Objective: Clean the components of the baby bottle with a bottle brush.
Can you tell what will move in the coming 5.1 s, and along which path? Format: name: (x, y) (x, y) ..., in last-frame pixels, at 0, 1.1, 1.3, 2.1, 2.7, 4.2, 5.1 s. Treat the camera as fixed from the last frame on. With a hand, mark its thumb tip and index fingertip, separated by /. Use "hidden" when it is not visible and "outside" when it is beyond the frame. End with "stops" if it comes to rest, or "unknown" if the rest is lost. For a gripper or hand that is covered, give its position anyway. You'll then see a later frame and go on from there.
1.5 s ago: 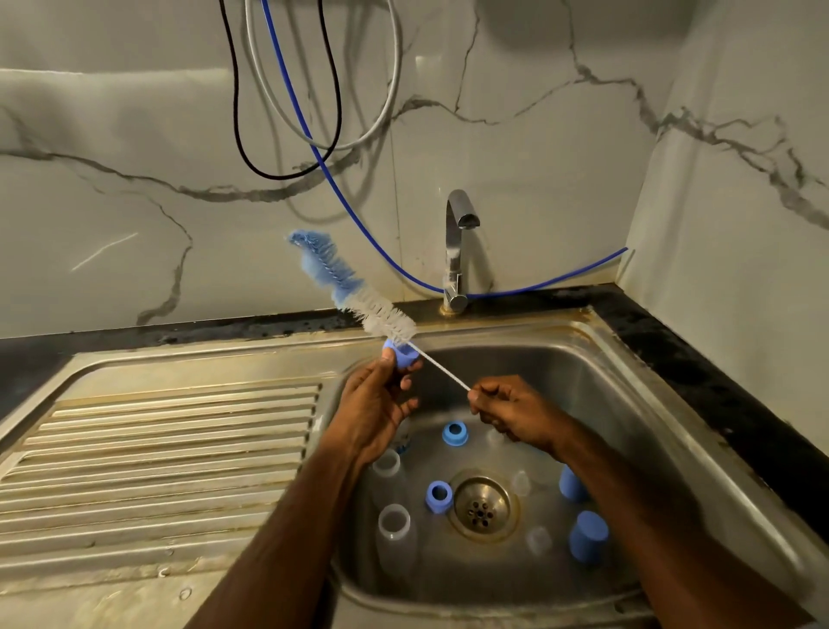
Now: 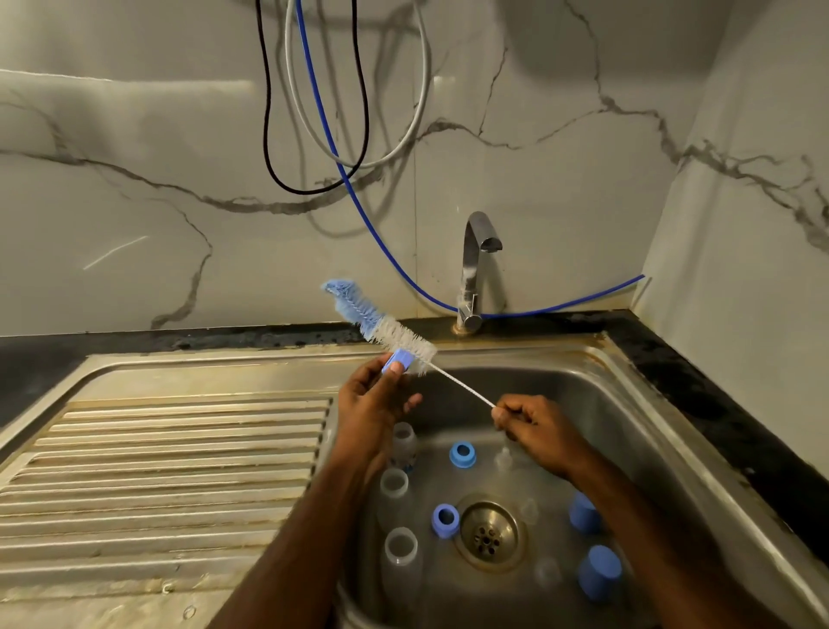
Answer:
left hand: (398, 370)/(397, 360) (382, 361)/(395, 357) (392, 363)/(402, 359) (386, 365)/(386, 352) (386, 363)/(392, 353) (389, 363)/(394, 351) (388, 360)/(417, 362)

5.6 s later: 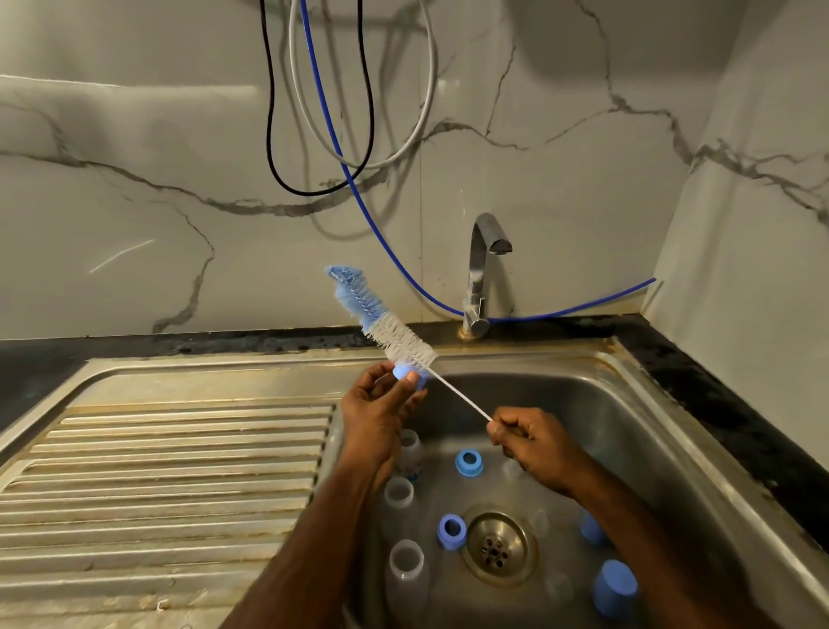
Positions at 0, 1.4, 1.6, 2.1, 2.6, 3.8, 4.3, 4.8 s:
blue and white bottle brush: (400, 341) (426, 347) (428, 353) (447, 357) (445, 372) (442, 355) (421, 329) (408, 348)
periwinkle bottle screw ring: (411, 374) (440, 392) (461, 428) (502, 500) (483, 588) (475, 593) stops
clear silicone bottle nipple: (558, 586) (558, 586) (558, 586) (558, 586) (558, 586) (480, 437) (427, 384) (417, 379)
left hand: (411, 377)/(403, 364) (433, 389)/(435, 379) (466, 436)/(465, 413) (499, 517)/(504, 492) (468, 585)/(494, 561) (471, 434)/(473, 432) (426, 390)/(425, 377) (411, 375)/(433, 381)
right hand: (488, 425)/(495, 447) (511, 416)/(519, 438) (515, 420)/(521, 440) (534, 423)/(541, 441) (537, 429)/(544, 450) (529, 408)/(532, 436) (506, 411)/(501, 436) (499, 426)/(501, 450)

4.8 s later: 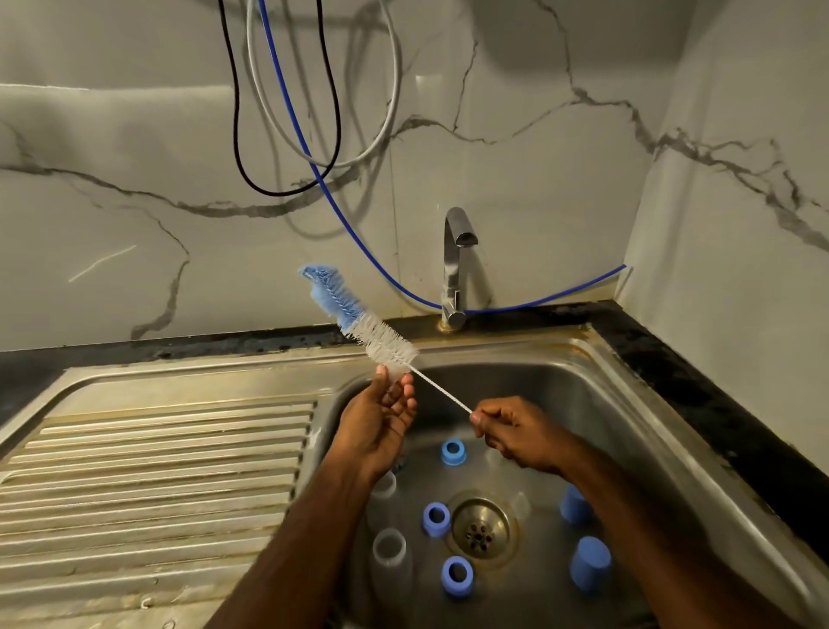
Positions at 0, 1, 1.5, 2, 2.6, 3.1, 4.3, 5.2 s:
clear silicone bottle nipple: (394, 372) (383, 364) (395, 372) (385, 370) (380, 367) (365, 363) (390, 373) (382, 371)
left hand: (387, 368)/(409, 374) (381, 366)/(379, 357) (389, 368)/(404, 367) (381, 367)/(384, 366) (393, 369)/(383, 350) (357, 363)/(367, 357) (382, 373)/(390, 376) (374, 371)/(376, 363)
right hand: (474, 414)/(476, 437) (445, 428)/(455, 451) (462, 417)/(470, 438) (450, 421)/(459, 444) (442, 427)/(448, 453) (473, 406)/(484, 428) (468, 407)/(475, 433) (471, 407)/(475, 432)

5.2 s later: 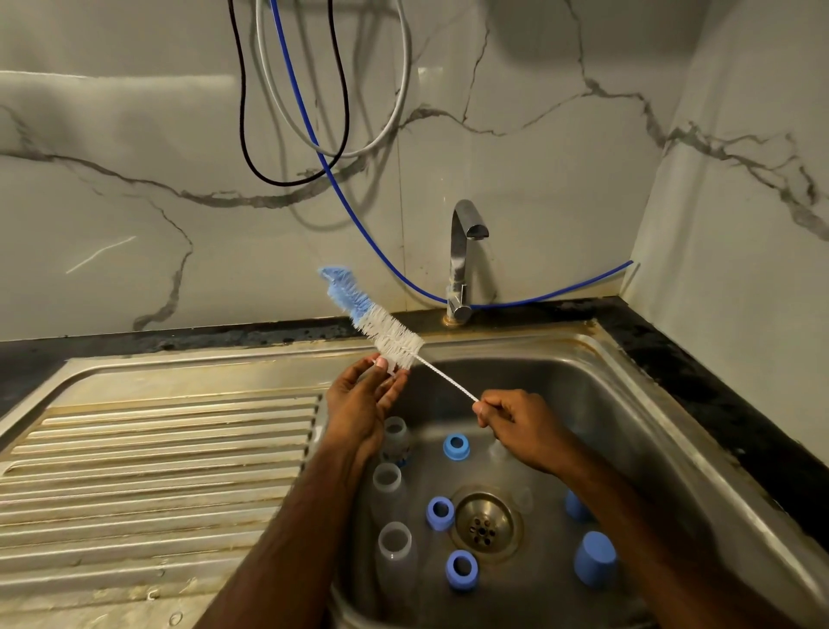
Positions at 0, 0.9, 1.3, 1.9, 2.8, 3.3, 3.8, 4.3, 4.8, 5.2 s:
blue and white bottle brush: (390, 336) (389, 340) (408, 347) (398, 356) (399, 343) (408, 353) (403, 325) (407, 319) (469, 350) (480, 366)
clear silicone bottle nipple: (389, 364) (395, 370) (352, 350) (351, 358) (393, 372) (351, 353) (400, 362) (412, 363) (501, 457) (533, 523)
left hand: (381, 365)/(382, 357) (394, 372)/(399, 363) (347, 358)/(347, 346) (349, 359)/(350, 349) (392, 370)/(404, 370) (348, 356)/(350, 350) (394, 373)/(404, 365) (405, 372)/(409, 362) (506, 471)/(508, 452) (514, 541)/(534, 526)
right hand: (478, 402)/(482, 427) (479, 398)/(485, 419) (505, 405)/(510, 428) (493, 411)/(500, 434) (492, 398)/(496, 421) (503, 403)/(512, 426) (480, 398)/(482, 426) (480, 398)/(482, 426) (553, 405)/(559, 430) (568, 416)/(573, 438)

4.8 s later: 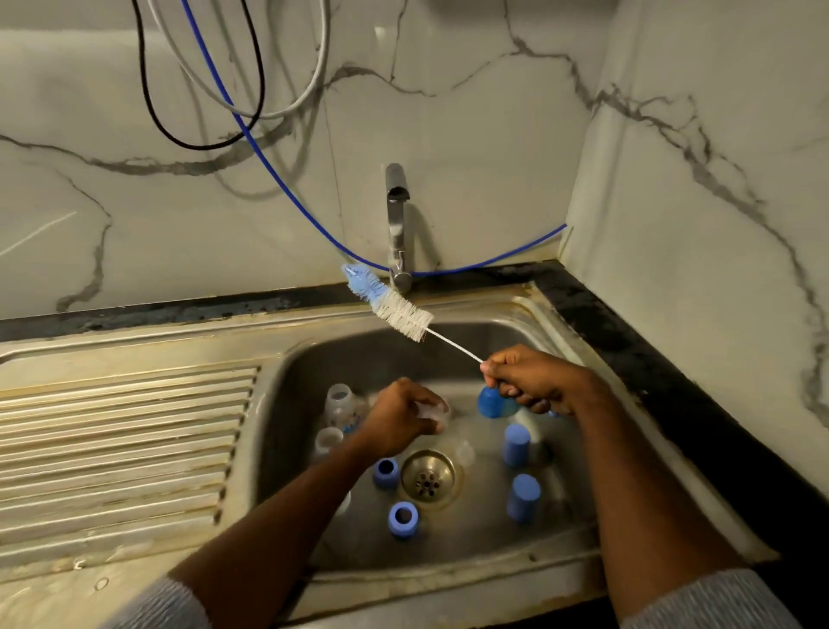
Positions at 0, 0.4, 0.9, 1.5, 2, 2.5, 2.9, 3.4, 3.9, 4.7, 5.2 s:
blue and white bottle brush: (403, 314) (414, 328) (408, 332) (364, 304) (356, 327) (365, 339) (341, 335) (317, 354) (321, 339) (307, 344) (287, 359)
clear silicone bottle nipple: (435, 412) (468, 472) (469, 498) stops
periwinkle bottle cap: (523, 497) (523, 497) (523, 497) (426, 383) (257, 333) (263, 334) (260, 335) (239, 332) (237, 326) (226, 325) (214, 324)
left hand: (440, 426)/(443, 408) (451, 488)/(470, 474) (496, 498)/(509, 454) (416, 379)/(421, 375) (241, 340)/(249, 335) (258, 341)/(249, 327) (258, 333)/(245, 316) (240, 337)/(227, 314) (240, 332)/(224, 310) (216, 332)/(208, 315) (214, 321)/(212, 316)
right hand: (483, 361)/(488, 384) (497, 371)/(501, 391) (491, 376)/(495, 393) (457, 365)/(458, 374) (463, 360)/(452, 360) (467, 373)/(458, 369) (456, 359)/(463, 355) (433, 388)/(447, 377) (429, 385)/(442, 377) (413, 394)/(417, 401) (405, 401)/(419, 398)

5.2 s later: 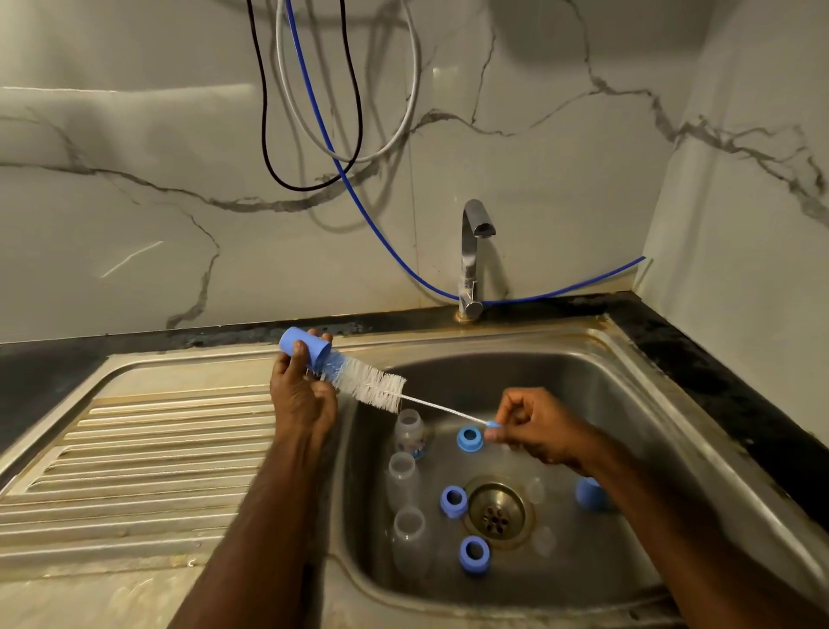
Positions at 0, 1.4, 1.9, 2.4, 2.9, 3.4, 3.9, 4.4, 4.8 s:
blue and white bottle brush: (370, 384) (408, 337) (410, 331) (395, 333) (414, 331) (417, 349) (409, 332) (409, 326) (485, 313)
periwinkle bottle cap: (304, 348) (374, 348) (392, 354) (412, 371) (394, 359) (377, 349) (386, 355) (408, 356) (533, 448)
left hand: (306, 345)/(302, 340) (373, 347)/(374, 343) (403, 356)/(403, 349) (421, 385)/(411, 355) (409, 372)/(395, 342) (386, 356)/(383, 342) (375, 348)/(393, 342) (403, 357)/(408, 351) (530, 461)/(528, 430)
right hand: (484, 433)/(497, 431) (516, 395)/(508, 411) (505, 401)/(498, 408) (499, 392)/(493, 396) (518, 389)/(509, 392) (523, 393)/(514, 395) (510, 391)/(502, 394) (502, 403)/(496, 410) (588, 390)/(580, 385)

